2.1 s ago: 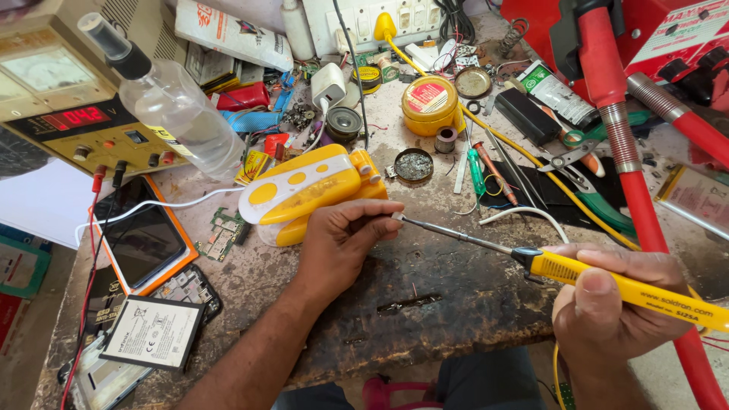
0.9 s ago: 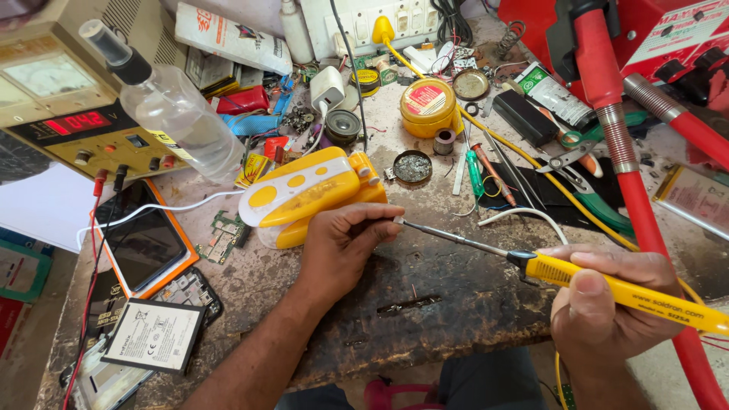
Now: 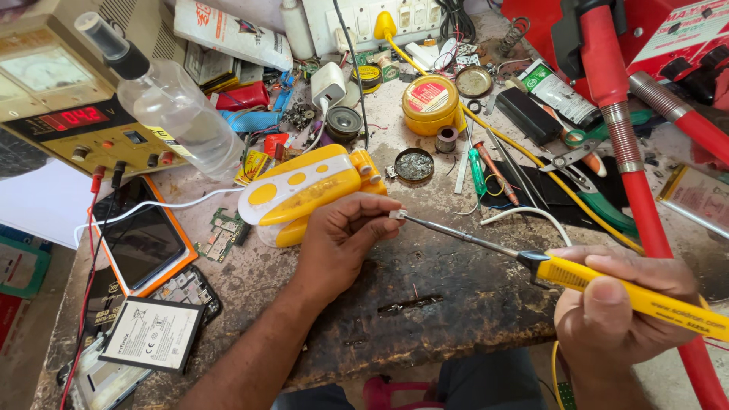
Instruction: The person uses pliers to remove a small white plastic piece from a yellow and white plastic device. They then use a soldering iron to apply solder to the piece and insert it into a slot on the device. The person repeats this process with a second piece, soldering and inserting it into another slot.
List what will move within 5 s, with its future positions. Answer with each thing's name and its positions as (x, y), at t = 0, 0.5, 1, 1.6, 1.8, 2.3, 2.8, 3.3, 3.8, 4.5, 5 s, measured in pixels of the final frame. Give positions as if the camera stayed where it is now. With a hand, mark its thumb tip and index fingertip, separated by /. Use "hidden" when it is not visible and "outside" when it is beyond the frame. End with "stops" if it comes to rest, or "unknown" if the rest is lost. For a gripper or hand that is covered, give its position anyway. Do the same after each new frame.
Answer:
yellow soldering iron: (572, 274) (555, 283) (563, 270) (571, 271) (560, 275) (556, 276) (567, 272) (560, 275) (559, 286) (648, 124) (567, 1)
small white plastic piece: (398, 214) (400, 219) (400, 220) (398, 216) (398, 217) (399, 218) (398, 216) (399, 217) (399, 219) (389, 221) (390, 232)
left hand: (390, 223)/(397, 208) (395, 229)/(399, 212) (394, 229)/(398, 213) (393, 227)/(397, 211) (395, 228)/(398, 212) (394, 228)/(399, 213) (392, 224)/(399, 210) (394, 225)/(400, 210) (394, 225)/(402, 212) (382, 227)/(388, 214) (384, 242)/(389, 227)
right hand: (609, 284)/(606, 270) (583, 286)/(592, 271) (600, 275)/(597, 269) (612, 281)/(604, 273) (595, 281)/(595, 270) (584, 283)/(595, 268) (611, 281)/(608, 270) (593, 283)/(598, 271) (590, 297)/(601, 274) (657, 133)/(676, 120) outside

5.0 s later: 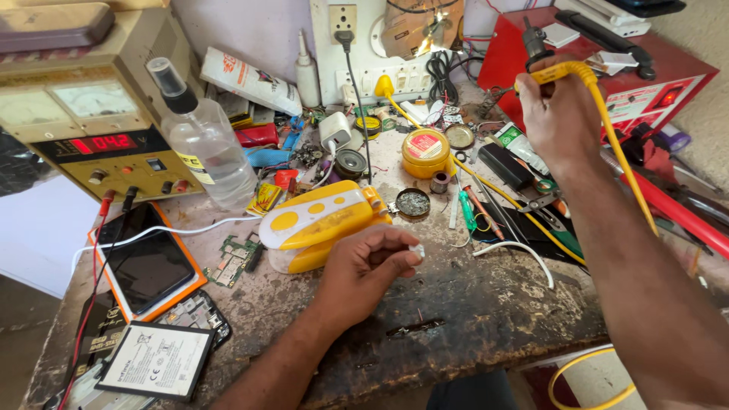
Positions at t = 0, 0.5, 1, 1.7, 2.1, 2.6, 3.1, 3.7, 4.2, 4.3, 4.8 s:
yellow soldering iron: (541, 77) (513, 88) (522, 93) stops
small white plastic piece: (417, 251) (421, 255) (424, 254) (399, 248) (389, 240) (385, 236) (382, 234) (379, 231) (388, 237) (387, 233) (386, 215)
yellow and white plastic device: (322, 224) (322, 224) (322, 224) (339, 222) (339, 224) (338, 224) (338, 223) (340, 223) (338, 223) stops
left hand: (412, 259)/(415, 246) (415, 261)/(419, 251) (419, 255)/(421, 244) (350, 268)/(332, 195) (348, 259)/(335, 196) (344, 256)/(329, 195) (341, 252)/(326, 192) (340, 248)/(327, 188) (350, 258)/(337, 208) (352, 253)/(337, 210) (341, 241)/(335, 205)
right hand: (516, 67)/(534, 61) (486, 92)/(512, 77) (433, 262)/(426, 245) (405, 253)/(405, 243) (397, 244)/(399, 233) (390, 236)/(395, 227) (383, 232)/(398, 223) (382, 231)/(387, 193) (396, 253)/(387, 194) (399, 247)/(404, 193) (402, 229)/(376, 230)

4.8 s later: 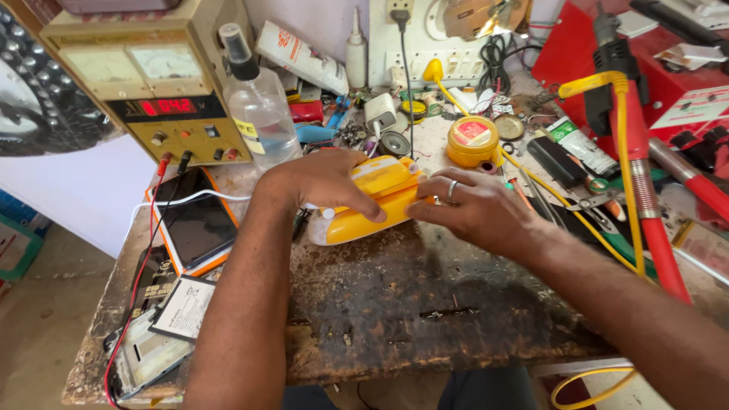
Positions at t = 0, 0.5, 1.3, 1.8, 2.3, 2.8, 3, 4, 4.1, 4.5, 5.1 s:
small white plastic piece: (423, 199) (414, 200) (417, 208) (418, 213) (416, 212) (418, 211) (416, 211) (434, 202) (436, 201) (440, 205) (443, 206)
yellow and white plastic device: (367, 200) (362, 196) (368, 197) (368, 200) (368, 200) (368, 200) (368, 200) (385, 182) (388, 181) (395, 179) (398, 181)
left hand: (375, 220)/(371, 185) (374, 216)/(366, 180) (375, 220)/(359, 165) (375, 225)/(362, 171) (375, 225)/(362, 168) (376, 224)/(363, 164) (374, 224)/(364, 164) (384, 214)/(384, 139) (388, 214)/(384, 138) (392, 215)/(394, 132) (393, 216)/(397, 138)
right hand: (437, 215)/(411, 213) (425, 205)/(426, 195) (426, 213)/(424, 204) (428, 217)/(426, 208) (426, 214)/(430, 207) (424, 210)/(433, 209) (422, 211)/(433, 210) (430, 211)/(438, 142) (432, 208)/(442, 138) (437, 211)/(447, 134) (439, 213)/(447, 140)

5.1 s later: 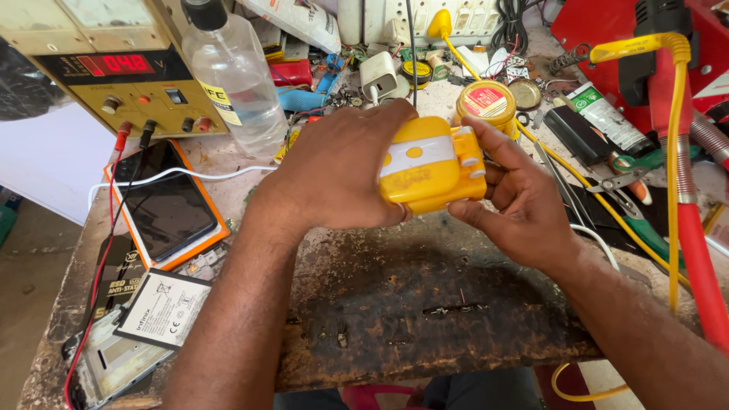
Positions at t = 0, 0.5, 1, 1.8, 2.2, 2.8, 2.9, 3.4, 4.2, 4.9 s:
small white plastic piece: (458, 203) (452, 201) (459, 208) (448, 218) (452, 218) (447, 221) (445, 221) (446, 220) (468, 195) (490, 165)
yellow and white plastic device: (404, 171) (396, 175) (402, 182) (392, 189) (396, 190) (391, 191) (391, 191) (392, 193) (408, 203) (437, 178)
left hand: (398, 214)/(405, 118) (398, 219)/(395, 123) (399, 224)/(401, 126) (392, 232)/(394, 133) (395, 233)/(395, 132) (395, 233)/(397, 136) (388, 232)/(394, 140) (392, 234)/(391, 131) (416, 238)/(402, 142) (465, 198)/(431, 91)
right hand: (453, 210)/(466, 121) (448, 229)/(457, 117) (449, 220)/(462, 126) (449, 230)/(447, 143) (445, 230)/(449, 142) (443, 232)/(446, 151) (442, 233)/(448, 149) (438, 233)/(446, 148) (464, 206)/(459, 137) (492, 165)/(478, 107)

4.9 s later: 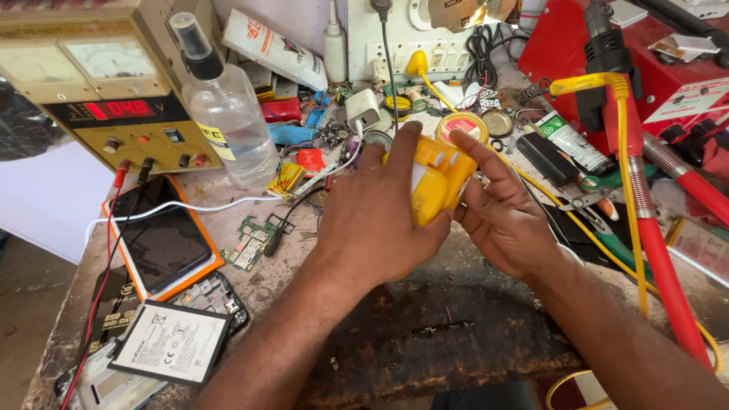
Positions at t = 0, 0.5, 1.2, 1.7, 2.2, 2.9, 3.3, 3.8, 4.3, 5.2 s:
yellow soldering iron: (568, 84) (568, 84) (568, 84) (568, 84) (568, 84) (568, 84) (568, 84) (568, 84) (568, 84) (611, 241)
small white plastic piece: (466, 186) (465, 173) (457, 185) (462, 197) (472, 188) (494, 186) (486, 183) (466, 165) (469, 177) (483, 177)
yellow and white plastic device: (417, 199) (412, 200) (395, 205) (368, 230) (380, 220) stops
left hand: (444, 216)/(407, 122) (446, 203)/(414, 114) (423, 214)/(399, 120) (416, 233)/(383, 158) (456, 186)/(467, 169) (479, 190)/(495, 172) (475, 179)/(490, 162) (462, 173)/(467, 154) (463, 172)/(469, 164) (475, 188)/(478, 159)
right hand: (467, 186)/(452, 135) (458, 181)/(468, 140) (463, 192)/(466, 176) (473, 208)/(471, 183) (484, 196)/(479, 171) (491, 201)/(507, 184) (482, 217)/(494, 193) (546, 199)/(543, 190) (574, 204)/(579, 184) (637, 287)/(655, 262)

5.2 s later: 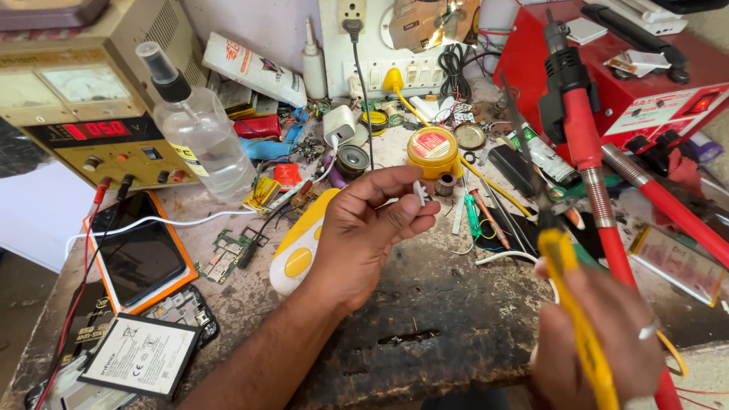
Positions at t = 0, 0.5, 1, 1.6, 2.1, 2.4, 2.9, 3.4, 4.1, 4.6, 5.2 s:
yellow soldering iron: (558, 253) (525, 324) (564, 349) (545, 340) (549, 329) (542, 325) (542, 324) (532, 321) (539, 320) (521, 317) (530, 318)
small white plastic piece: (420, 192) (415, 179) (411, 176) (410, 179) (414, 185) (414, 187) (411, 187) (407, 183) stops
left hand: (411, 203)/(417, 175) (405, 193)/(414, 158) (390, 178)/(404, 177) (392, 181)/(401, 181) (398, 187)/(405, 189) (397, 188)/(406, 190) (396, 188)/(403, 191) (391, 185)/(399, 189) (383, 182)/(393, 181) (386, 185)/(396, 186) (390, 187)/(396, 181)
right hand: (555, 298)/(570, 274) (513, 359)/(534, 317) (562, 370)/(567, 327) (564, 379)/(566, 332) (580, 382)/(586, 334) (586, 387)/(587, 341) (581, 370)/(584, 333) (575, 368)/(576, 332) (583, 376)/(585, 333) (553, 363)/(558, 328) (562, 363)/(569, 336)

